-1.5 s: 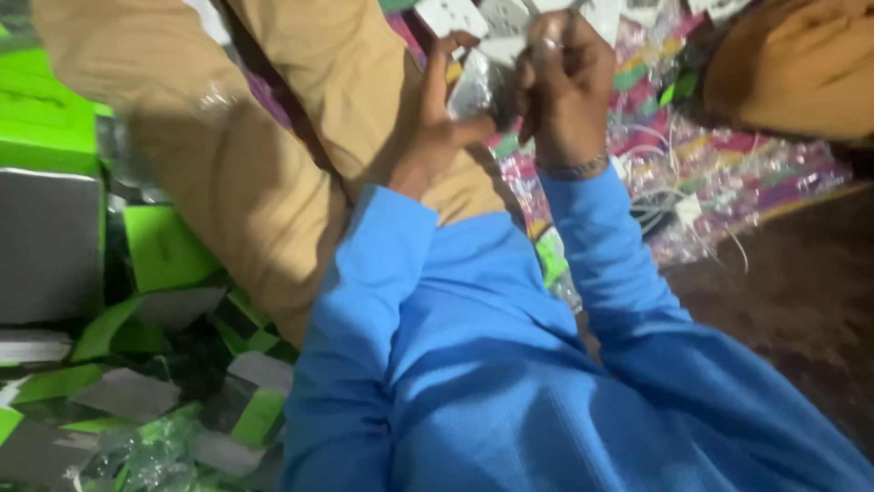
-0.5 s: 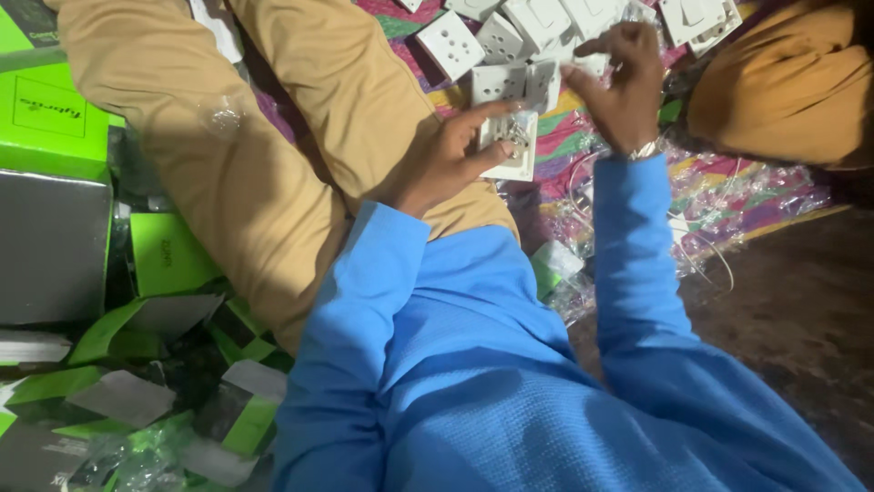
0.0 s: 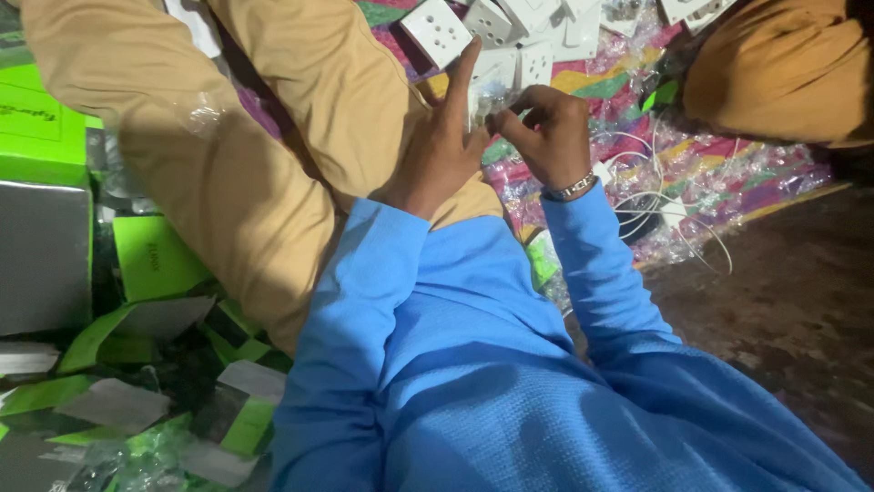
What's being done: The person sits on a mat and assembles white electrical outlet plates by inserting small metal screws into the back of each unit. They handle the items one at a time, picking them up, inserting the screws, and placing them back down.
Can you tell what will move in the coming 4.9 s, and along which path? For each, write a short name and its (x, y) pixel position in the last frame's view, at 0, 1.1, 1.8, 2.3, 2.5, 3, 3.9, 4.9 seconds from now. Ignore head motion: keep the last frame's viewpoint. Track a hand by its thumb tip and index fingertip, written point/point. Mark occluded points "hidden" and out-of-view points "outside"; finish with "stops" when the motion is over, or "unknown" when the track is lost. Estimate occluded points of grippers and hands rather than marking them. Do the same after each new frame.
white socket plate: (489, 107) (492, 105) (488, 111) (488, 102) (491, 91) (399, 75) (642, 49) hidden
white socket plate: (535, 64) (535, 64) (535, 64) (535, 64) (535, 64) (535, 64) (535, 64) (444, 95)
small screwdriver: hidden hidden (521, 65) (535, 109) (521, 131) (593, 101) hidden hidden
clear plastic wrapper: (494, 107) (504, 98) (507, 99) (515, 87) (540, 62) (689, 71) hidden hidden
left hand: (484, 126)/(469, 42) (480, 105)/(480, 65) (485, 111)/(483, 74) (479, 108)/(475, 66) (470, 96)/(465, 47) (347, 62)/(402, 51) (463, 91)/(453, 44) (423, 66)/(443, 44)
right hand: (499, 113)/(509, 113) (531, 102)/(517, 88) (506, 110)/(509, 85) (547, 53)/(523, 87) (561, 58)/(532, 85) (672, 32)/(648, 38) (643, 40)/(625, 58) (507, 125)/(518, 68)

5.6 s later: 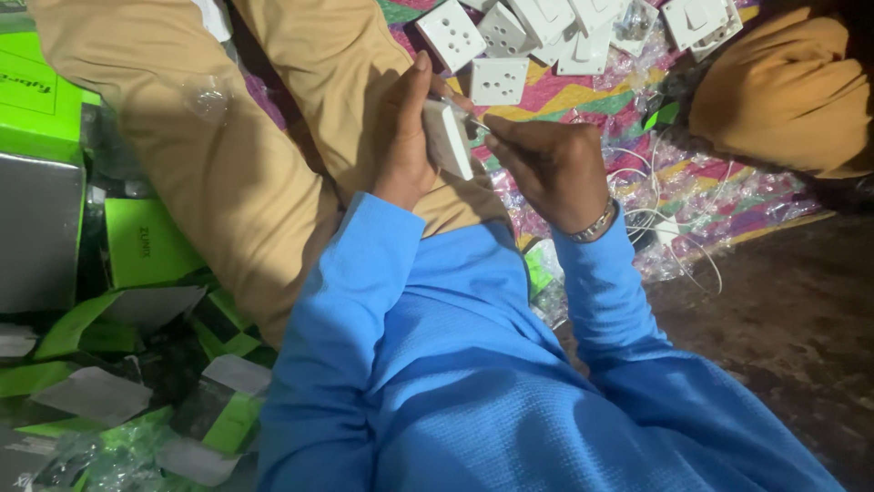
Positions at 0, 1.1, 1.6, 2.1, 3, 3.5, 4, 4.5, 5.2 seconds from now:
white socket plate: (449, 138) (449, 150) (445, 153) (445, 149) (452, 153) (436, 157) (444, 152) (471, 120) (475, 91)
small screwdriver: (483, 127) (483, 144) (473, 141) (477, 140) (479, 147) (462, 143) hidden hidden (510, 118)
clear plastic wrapper: (466, 131) (459, 136) (453, 139) (454, 139) (463, 141) (447, 153) (455, 140) (468, 106) (475, 91)
left hand: (418, 64)/(441, 92) (420, 68)/(434, 98) (423, 76)/(436, 109) (421, 75)/(439, 109) (427, 76)/(442, 115) (401, 78)/(423, 121) (412, 77)/(431, 115) (477, 110)/(469, 66) (481, 108)/(454, 58)
right hand: (496, 141)/(496, 118) (478, 159)/(480, 138) (469, 167)/(467, 136) (468, 167)/(468, 141) (480, 163)/(472, 139) (480, 155)/(468, 159) (465, 159)/(470, 154) (520, 106)/(517, 109) (506, 118)/(508, 105)

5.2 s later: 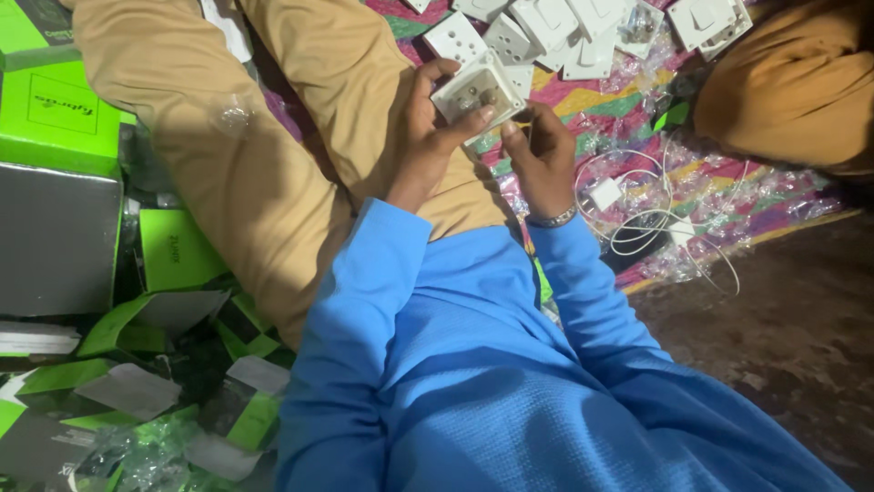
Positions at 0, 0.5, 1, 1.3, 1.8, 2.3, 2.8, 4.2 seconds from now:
white socket plate: (478, 98) (485, 100) (494, 120) (483, 113) (453, 106) (441, 127) (437, 116) (427, 101)
small screwdriver: (516, 123) (521, 145) (526, 164) (527, 162) (528, 160) (563, 130) (528, 141) hidden
clear plastic wrapper: (481, 98) (499, 101) (495, 120) (504, 129) (548, 115) (545, 87) (526, 87) (478, 75)
left hand: (487, 115)/(460, 68) (503, 126)/(477, 83) (482, 122)/(490, 68) (483, 116)/(490, 69) (461, 99)/(456, 67) (437, 108)/(475, 71) (418, 97)/(470, 68) (397, 86)/(429, 58)
right hand: (511, 124)/(514, 111) (530, 98)/(529, 89) (531, 104)/(514, 113) (518, 115)/(509, 118) (592, 88)/(564, 102) (596, 52)/(582, 61) (573, 55)/(550, 61) (471, 100)/(500, 60)

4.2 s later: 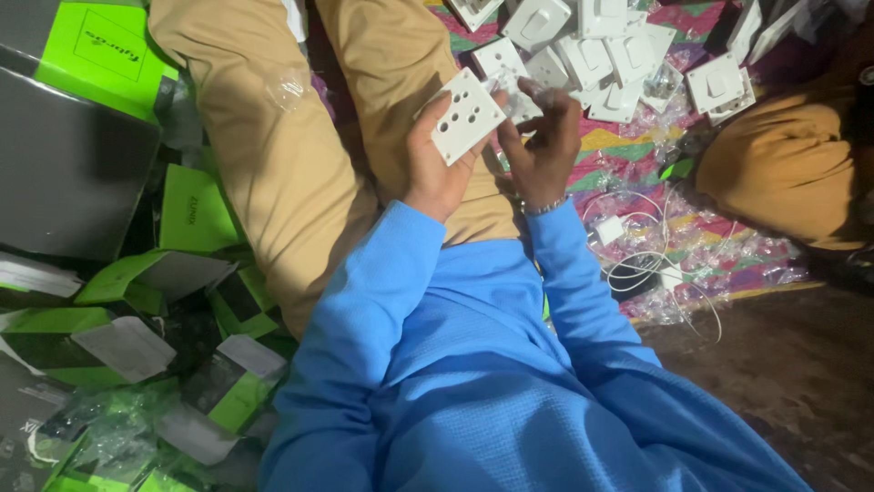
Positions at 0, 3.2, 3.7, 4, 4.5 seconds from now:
white socket plate: (463, 116) hidden (354, 230) (517, 164) (580, 172)
right hand: (505, 123)/(539, 92) (542, 186)/(539, 173) (578, 181)/(581, 167) (577, 164)/(569, 163) (626, 159)/(584, 153)

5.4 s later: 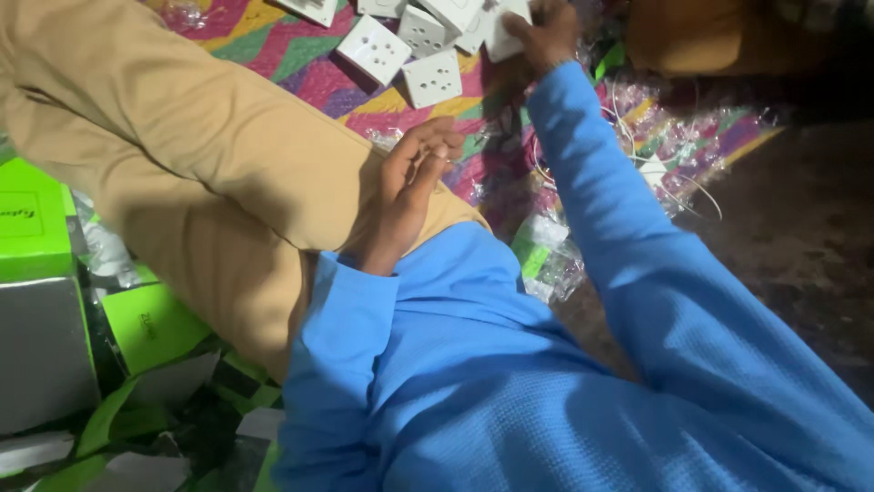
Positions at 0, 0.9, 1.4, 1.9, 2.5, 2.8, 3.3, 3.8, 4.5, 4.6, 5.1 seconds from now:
white switch plate: hidden (319, 155) (336, 169) (346, 202) (357, 205) (364, 203) (380, 207) (370, 237) (361, 175) (365, 170) (387, 168)
small screwdriver: hidden (415, 136) (375, 169) (390, 199) (404, 185) (410, 178) (421, 168) (416, 228) (430, 171) (428, 168) (448, 124)
clear plastic wrapper: hidden (338, 136) (360, 155) (375, 193) (383, 188) (387, 186) (393, 181) (378, 217) (375, 158) (378, 156) (381, 164)
left hand: (439, 149)/(445, 120) (260, 96)/(300, 107) (271, 117)/(337, 140) (304, 149)/(375, 167) (338, 154)/(363, 84) (344, 150)/(349, 65) (377, 164)/(376, 131) (378, 243)/(356, 193) (417, 183)/(343, 130) (414, 188)/(342, 128) (385, 189)/(358, 120)

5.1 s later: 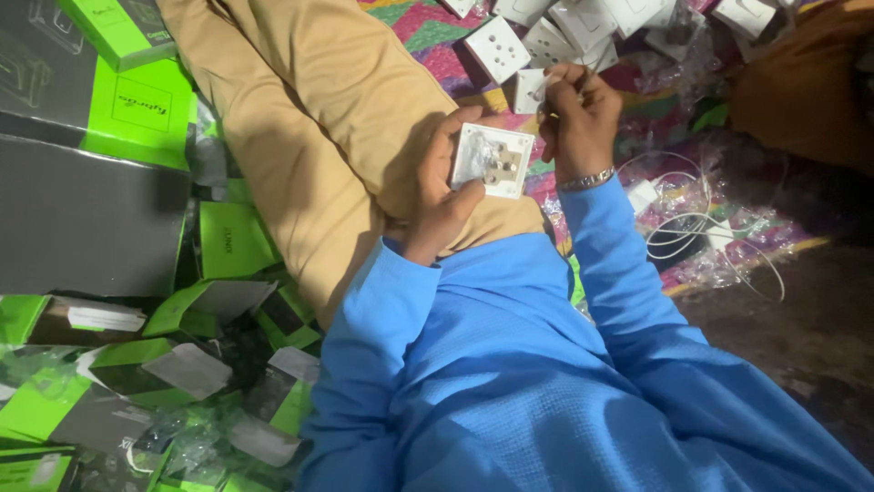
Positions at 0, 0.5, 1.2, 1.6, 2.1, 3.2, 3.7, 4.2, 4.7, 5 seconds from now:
white switch plate: (492, 160) (479, 137) (484, 146) (454, 128) (462, 127) (472, 134) (472, 135) (462, 140) (469, 158) (467, 164)
small screwdriver: (550, 137) (542, 137) (534, 132) (515, 150) (497, 153) (503, 138) (516, 126) (530, 113) (543, 101) hidden
clear plastic wrapper: (481, 156) (472, 142) (485, 154) (445, 134) (454, 134) (467, 143) (469, 144) (489, 120) (503, 116) (523, 85)
left hand: (476, 180)/(474, 111) (488, 160)/(455, 129) (499, 164)/(473, 157) (457, 144)/(417, 114) (473, 149)/(437, 122) (481, 157)/(471, 132) (486, 161)/(469, 126) (446, 157)/(434, 93) (472, 190)/(478, 111) (463, 153)/(472, 115)
right hand: (559, 79)/(550, 78) (511, 147)/(508, 141) (513, 148)/(506, 140) (529, 173)/(518, 137) (501, 165)/(498, 144) (504, 142)/(507, 133) (496, 141)/(499, 133) (509, 124)/(498, 129) (533, 106)/(519, 121) (540, 89)/(529, 89)

